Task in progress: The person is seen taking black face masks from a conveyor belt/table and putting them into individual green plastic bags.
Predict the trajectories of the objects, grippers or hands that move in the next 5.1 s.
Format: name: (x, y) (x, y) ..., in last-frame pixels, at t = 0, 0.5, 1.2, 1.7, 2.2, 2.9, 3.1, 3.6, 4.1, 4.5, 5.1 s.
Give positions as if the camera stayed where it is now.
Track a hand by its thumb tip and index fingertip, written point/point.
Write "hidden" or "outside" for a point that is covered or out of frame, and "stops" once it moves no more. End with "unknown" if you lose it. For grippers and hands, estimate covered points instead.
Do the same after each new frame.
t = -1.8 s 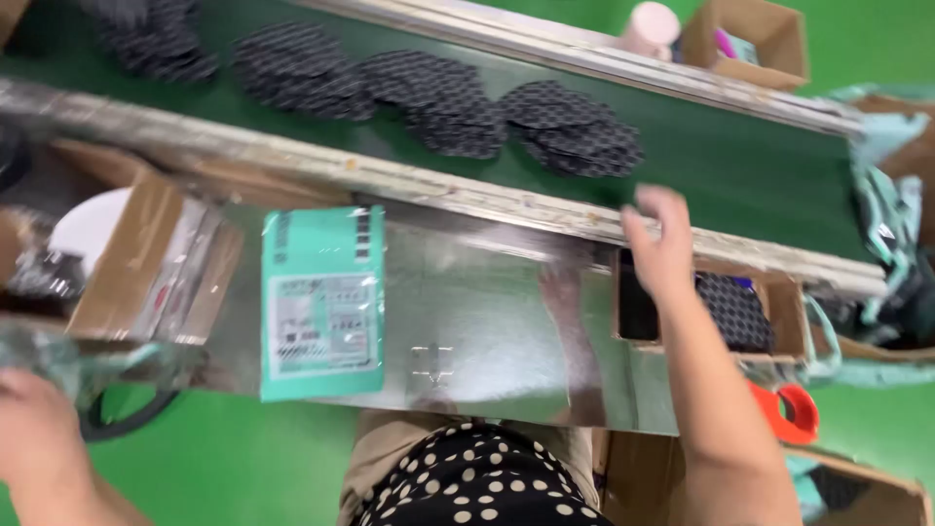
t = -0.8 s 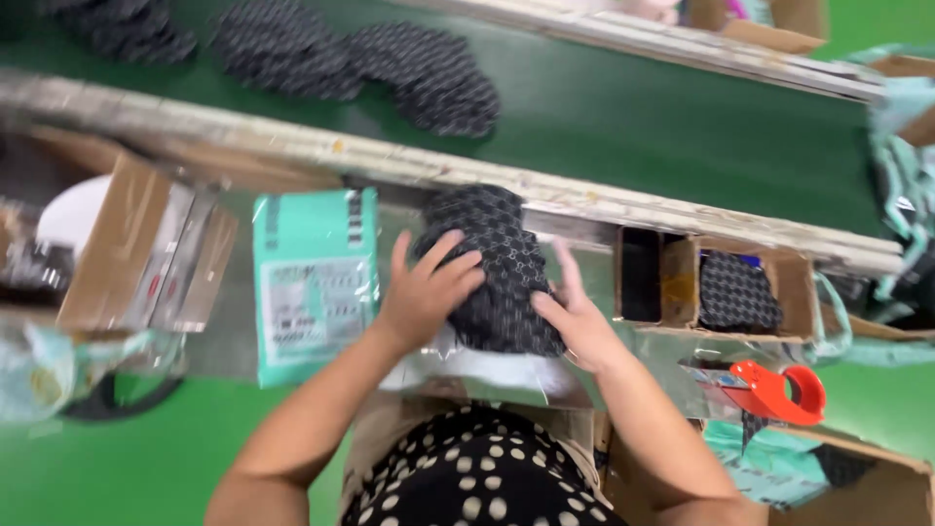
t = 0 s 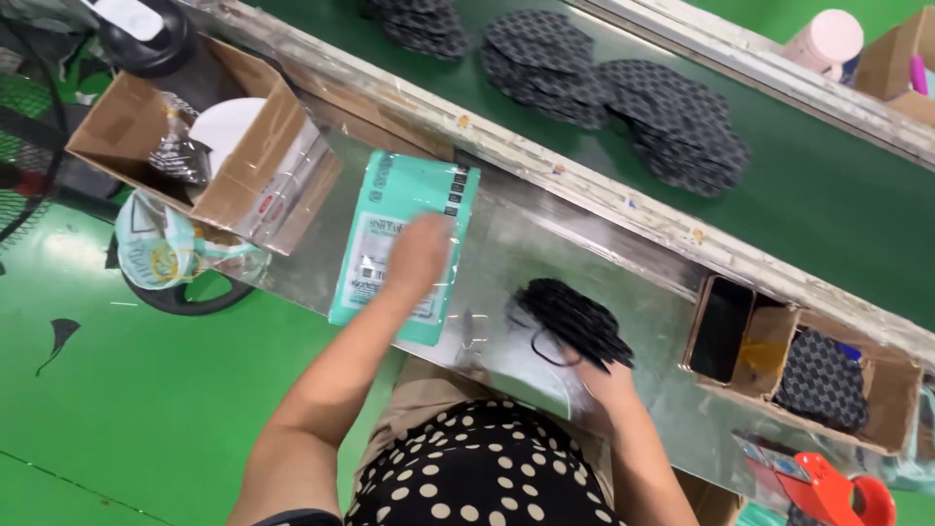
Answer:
stack of black patterned masks: (574, 321) (590, 303) (557, 322) (548, 313) (570, 341) outside stops
stack of black patterned masks: (679, 124) (679, 124) (679, 124) (679, 124) (679, 124) (706, 109) (712, 176) (565, 313) (582, 333) (574, 317) (586, 324)
green plastic bag: (403, 245) (424, 248) (515, 311) (536, 297) (575, 341) outside stops
green plastic bag: hidden hidden (402, 234) (402, 234) (402, 234) (402, 234) (402, 234) (402, 234) (402, 234) (398, 241) (467, 242)
left hand: (444, 239)/(448, 224) (457, 244)/(448, 234) (546, 282)/(546, 281) (564, 267)/(562, 263) (590, 302)/(583, 295) (694, 165)/(727, 129) (683, 202)/(717, 195) (534, 338)/(548, 263) (490, 302)/(522, 284) (419, 202)/(402, 191) (492, 266)/(493, 260)
right hand: (570, 340)/(565, 318) (562, 324)/(569, 313) (543, 343)/(539, 321) (558, 331)/(548, 314) (584, 321)/(585, 317) (617, 349)/(617, 322) (698, 321)/(755, 303) (530, 339)/(559, 287) (566, 341)/(564, 321) stops

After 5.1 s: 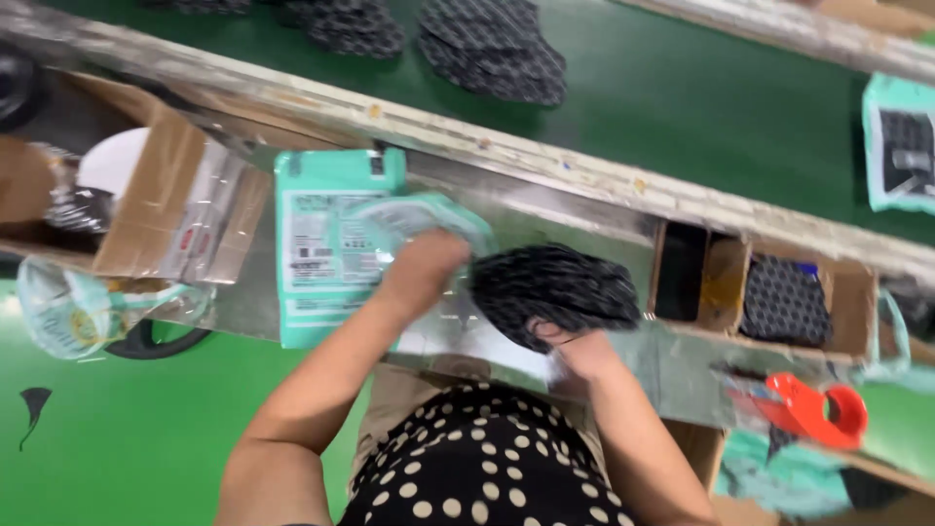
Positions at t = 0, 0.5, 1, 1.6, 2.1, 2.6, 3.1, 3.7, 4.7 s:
stack of black patterned masks: (555, 292) (561, 295) (503, 327) (506, 316) (523, 300) (869, 200) stops
stack of black patterned masks: (492, 48) (492, 48) (492, 48) (492, 48) (492, 48) (630, 81) (586, 283) (537, 308) (558, 283)
green plastic bag: (416, 234) (471, 290) (494, 316) (521, 316) (555, 302) (894, 201) stops
green plastic bag: hidden (341, 240) (341, 240) (341, 240) (341, 240) (341, 240) (341, 240) (341, 240) (477, 267)
left hand: (448, 253)/(448, 246) (505, 275)/(503, 237) (536, 294)/(538, 292) (537, 286)/(538, 281) (557, 270)/(552, 266) (640, 138)/(654, 81) (547, 303)/(579, 243) (460, 256)/(473, 239) (485, 300)/(513, 299)
right hand: (534, 315)/(537, 296) (521, 315)/(526, 297) (500, 333)/(495, 323) (541, 297)/(538, 289) (561, 298)/(564, 291) (627, 300)/(619, 287) (569, 307)/(600, 267) (544, 312)/(544, 289) (523, 306)/(525, 290)

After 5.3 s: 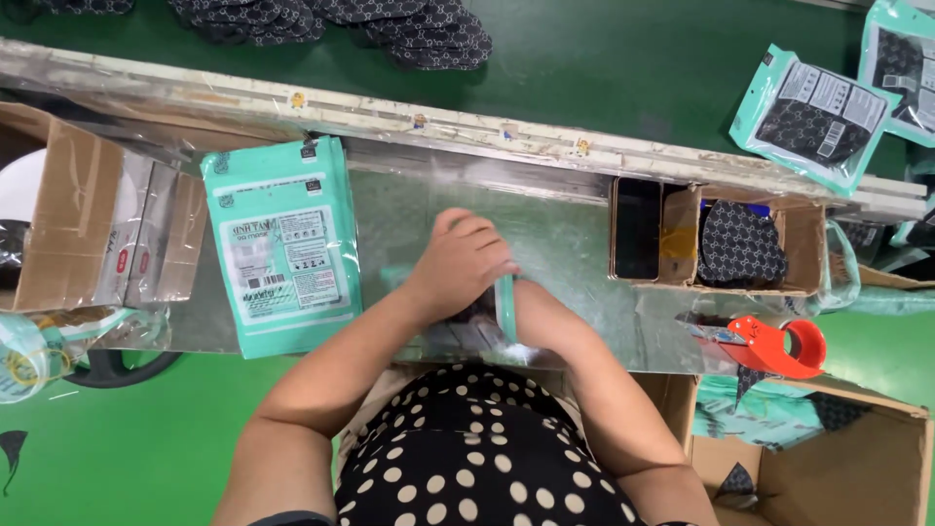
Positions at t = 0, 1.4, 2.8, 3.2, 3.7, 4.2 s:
stack of black patterned masks: (470, 304) (824, 123) stops
stack of black patterned masks: (416, 29) (548, 193) (509, 253) (522, 272) (541, 242) (497, 283)
green plastic bag: (456, 304) (812, 113) stops
green plastic bag: (283, 260) (283, 260) (291, 260) (296, 263) (429, 228) (427, 296)
left hand: (514, 270)/(506, 259) (490, 224)/(529, 205) (312, 187)/(292, 173) (318, 199)/(299, 195) (437, 277)/(451, 264) (467, 243)/(462, 240)
right hand: (492, 322)/(486, 310) (543, 254)/(595, 212) (518, 290)/(513, 264) (518, 281)/(517, 255) (511, 259)/(514, 249) (487, 300)/(487, 270)

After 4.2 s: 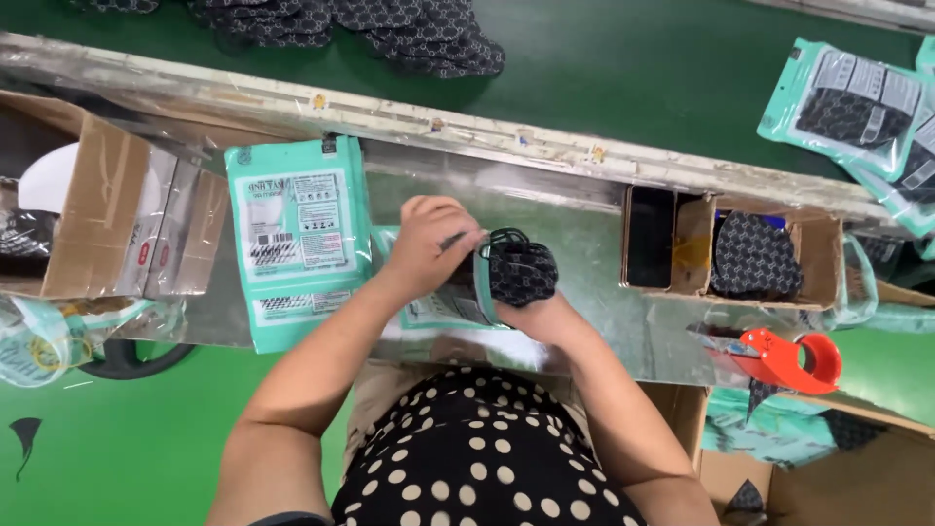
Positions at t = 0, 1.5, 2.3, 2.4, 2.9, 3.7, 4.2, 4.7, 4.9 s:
stack of black patterned masks: (507, 275) (481, 290) (878, 51) stops
stack of black patterned masks: (427, 32) (427, 32) (427, 32) (427, 32) (427, 32) (427, 32) (511, 8) (585, 66) (523, 248)
green plastic bag: (438, 281) (481, 285) (876, 32) stops
left hand: (479, 234)/(474, 232) (504, 259)/(496, 254) (744, 486)/(786, 430) (748, 483)/(791, 427) (675, 375)/(715, 334) (664, 371)/(714, 344) (538, 91)/(514, 3) (532, 118)/(573, 76) (473, 261)/(525, 238)
right hand: (496, 294)/(497, 265) (509, 265)/(507, 257) (553, 244)/(553, 237) (550, 244)/(551, 237) (554, 250)/(555, 243) (549, 250)/(551, 243) (534, 252)/(537, 248) (553, 242)/(625, 209) (531, 258)/(561, 214)

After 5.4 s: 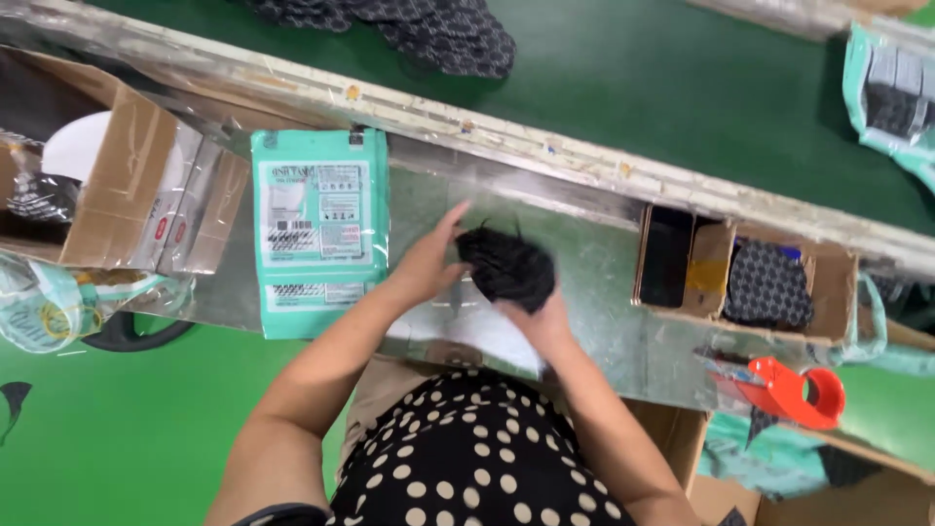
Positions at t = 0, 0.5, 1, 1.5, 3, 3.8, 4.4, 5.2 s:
stack of black patterned masks: (507, 266) (523, 271) (547, 249) (507, 286) (486, 295) outside stops
stack of black patterned masks: (443, 34) (443, 34) (443, 34) (443, 34) (443, 34) (543, 129) (514, 297) (532, 277)
green plastic bag: (320, 215) (337, 213) (436, 203) (450, 293) (493, 291) outside stops
green plastic bag: hidden hidden (335, 211) (335, 211) (335, 211) (335, 211) (335, 211) (403, 221)
left hand: (469, 273)/(465, 205) (353, 157)/(338, 147) (460, 260)/(476, 249) (488, 255)/(491, 250) (511, 257)/(503, 247) (515, 174)/(546, 165) (482, 270)/(495, 235) (440, 234)/(436, 227)
right hand: (502, 295)/(514, 264) (525, 310)/(527, 284) (518, 275)/(520, 258) (499, 314)/(495, 292) (524, 282)/(531, 277) (575, 262)/(632, 237) (516, 304)/(528, 268) (536, 283)/(531, 263)

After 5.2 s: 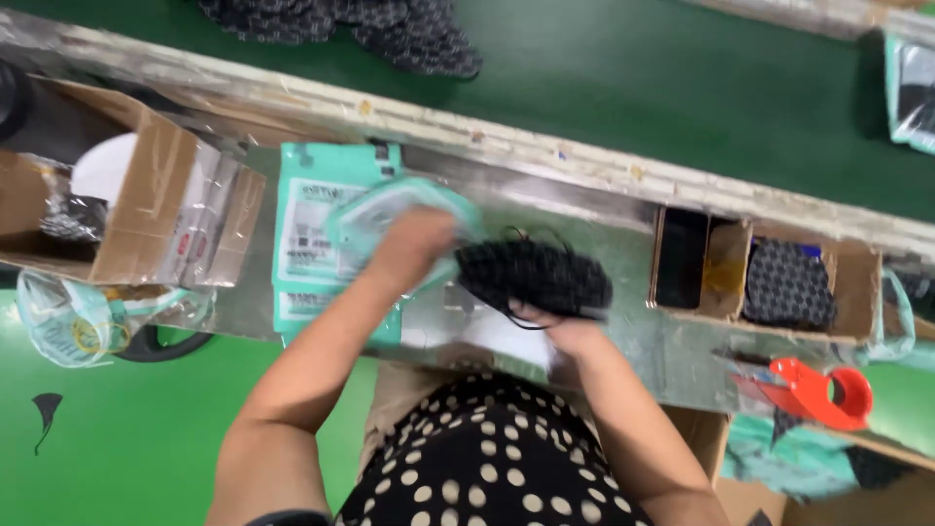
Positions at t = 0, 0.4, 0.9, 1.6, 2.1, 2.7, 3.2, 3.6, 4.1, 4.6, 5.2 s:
stack of black patterned masks: (535, 278) (555, 262) (497, 311) (501, 304) (543, 216) (832, 100) stops
stack of black patterned masks: (413, 34) (413, 34) (413, 34) (413, 34) (413, 34) (571, 197) (539, 256) (542, 256) (522, 272) (528, 276) (541, 268)
green plastic bag: (402, 226) (465, 248) (487, 311) (509, 302) (548, 221) (830, 89) stops
green plastic bag: hidden (344, 218) (344, 218) (344, 218) (344, 218) (344, 218) (344, 218) (344, 218) (344, 218) (349, 225) (455, 255)
left hand: (441, 238)/(437, 231) (500, 279)/(511, 256) (516, 261)/(519, 261) (512, 273)/(512, 259) (483, 156)/(476, 125) (505, 217)/(538, 191) (503, 303)/(510, 210) (506, 318)/(521, 223) (446, 230)/(461, 200) (378, 187)/(361, 184) (480, 267)/(490, 249)
right hand: (540, 283)/(534, 264) (512, 292)/(519, 281) (508, 317)/(502, 307) (527, 280)/(527, 273) (586, 262)/(584, 265) (575, 242)/(608, 218) (528, 283)/(598, 230) (518, 285)/(561, 229) (524, 277)/(544, 236) (534, 282)/(546, 248) (505, 292)/(506, 268)

